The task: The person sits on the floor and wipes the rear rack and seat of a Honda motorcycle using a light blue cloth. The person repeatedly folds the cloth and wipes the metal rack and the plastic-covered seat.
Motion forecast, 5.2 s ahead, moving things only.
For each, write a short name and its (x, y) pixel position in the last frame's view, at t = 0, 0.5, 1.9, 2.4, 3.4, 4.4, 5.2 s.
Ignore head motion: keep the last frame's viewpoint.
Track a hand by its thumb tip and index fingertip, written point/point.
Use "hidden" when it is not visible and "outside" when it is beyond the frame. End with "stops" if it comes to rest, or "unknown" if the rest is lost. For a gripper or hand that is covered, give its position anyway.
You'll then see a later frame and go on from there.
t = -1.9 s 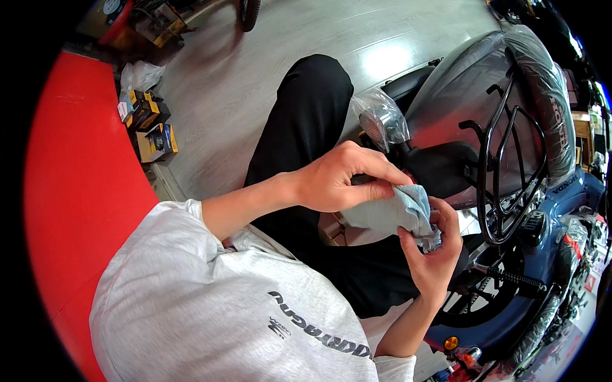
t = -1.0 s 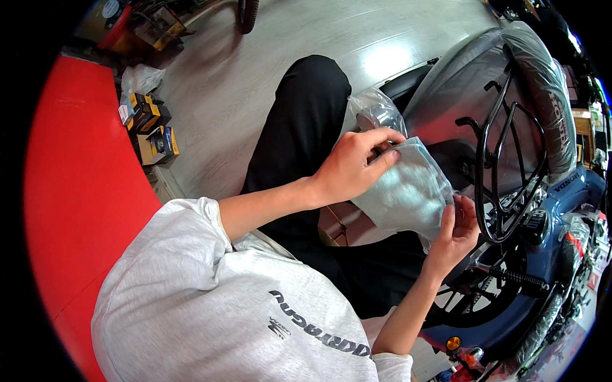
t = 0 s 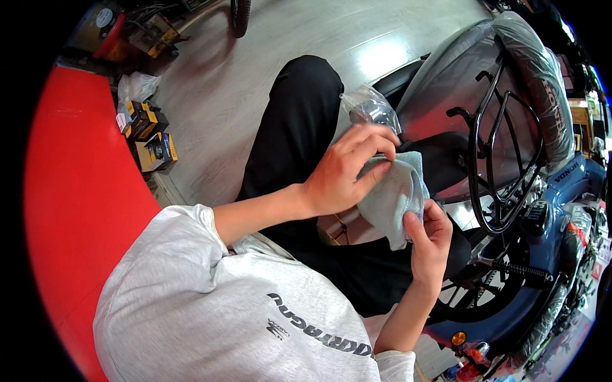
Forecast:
light blue cloth: (397, 197) (397, 181) (412, 190) (406, 197) (419, 185) (410, 189) (406, 238)
left hand: (388, 170)/(386, 157) (393, 215)/(390, 206) (401, 169)/(399, 161) (400, 181)/(394, 173) (390, 199)/(392, 167) (382, 199)/(370, 178) (370, 231)/(397, 216)
right hand: (407, 213)/(407, 207) (409, 208)/(411, 197) (452, 195)/(455, 189) (449, 204)/(450, 195) (461, 210)/(476, 203) (437, 202)/(445, 198) (408, 241)/(432, 227)

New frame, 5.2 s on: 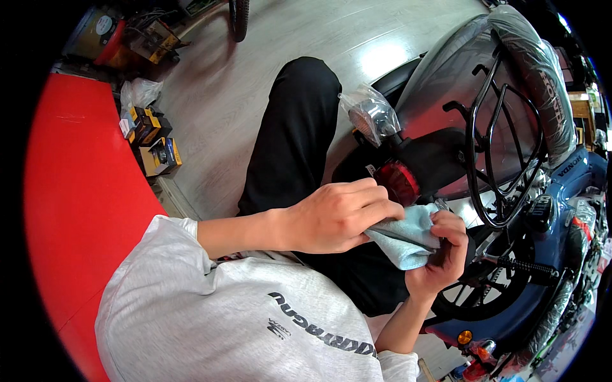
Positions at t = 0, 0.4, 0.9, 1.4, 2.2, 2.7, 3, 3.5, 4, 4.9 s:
light blue cloth: (408, 235) (403, 231) (408, 232) (393, 219) (427, 172) (411, 173) (420, 158) (413, 158) (456, 65) (468, 37)
left hand: (372, 229)/(398, 213) (374, 231)/(390, 212) (371, 235)/(375, 211) (394, 200)/(396, 176) (413, 201)/(425, 146) (382, 212)/(399, 163) (411, 206)/(416, 157) (422, 185)/(437, 152) (442, 62)/(447, 55) (460, 44)/(456, 36)
right hand: (410, 238)/(434, 223) (410, 248)/(425, 226) (431, 241)/(447, 231) (440, 227)/(447, 228) (428, 196)/(444, 184) (390, 203)/(424, 171) (424, 195)/(435, 167) (473, 207)/(501, 184) (466, 194)/(491, 173) (469, 199)/(496, 174)

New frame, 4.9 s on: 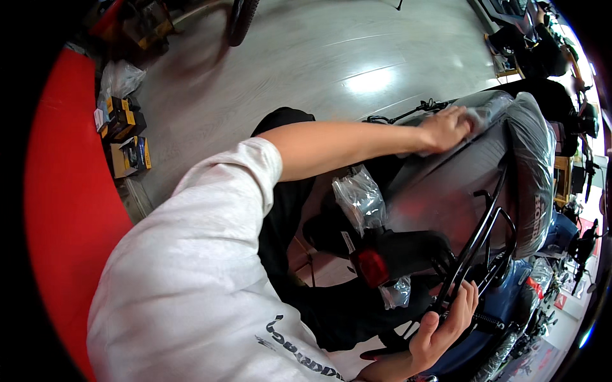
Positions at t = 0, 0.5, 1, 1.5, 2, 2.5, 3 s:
light blue cloth: (478, 118) (503, 108) (479, 91) (441, 134) (420, 126) (426, 107) (391, 126)
left hand: (468, 126)/(465, 111) (499, 112)/(501, 100) (478, 95)/(474, 103) (438, 140)/(434, 141) (422, 129)/(418, 127) (425, 119)/(423, 123) (388, 126)/(384, 133)
right hand: (430, 312)/(459, 282) (422, 317)/(454, 286) (420, 320)/(450, 292) (426, 311)/(454, 286) (425, 317)/(458, 288) (427, 321)/(457, 291) (428, 312)/(457, 285)

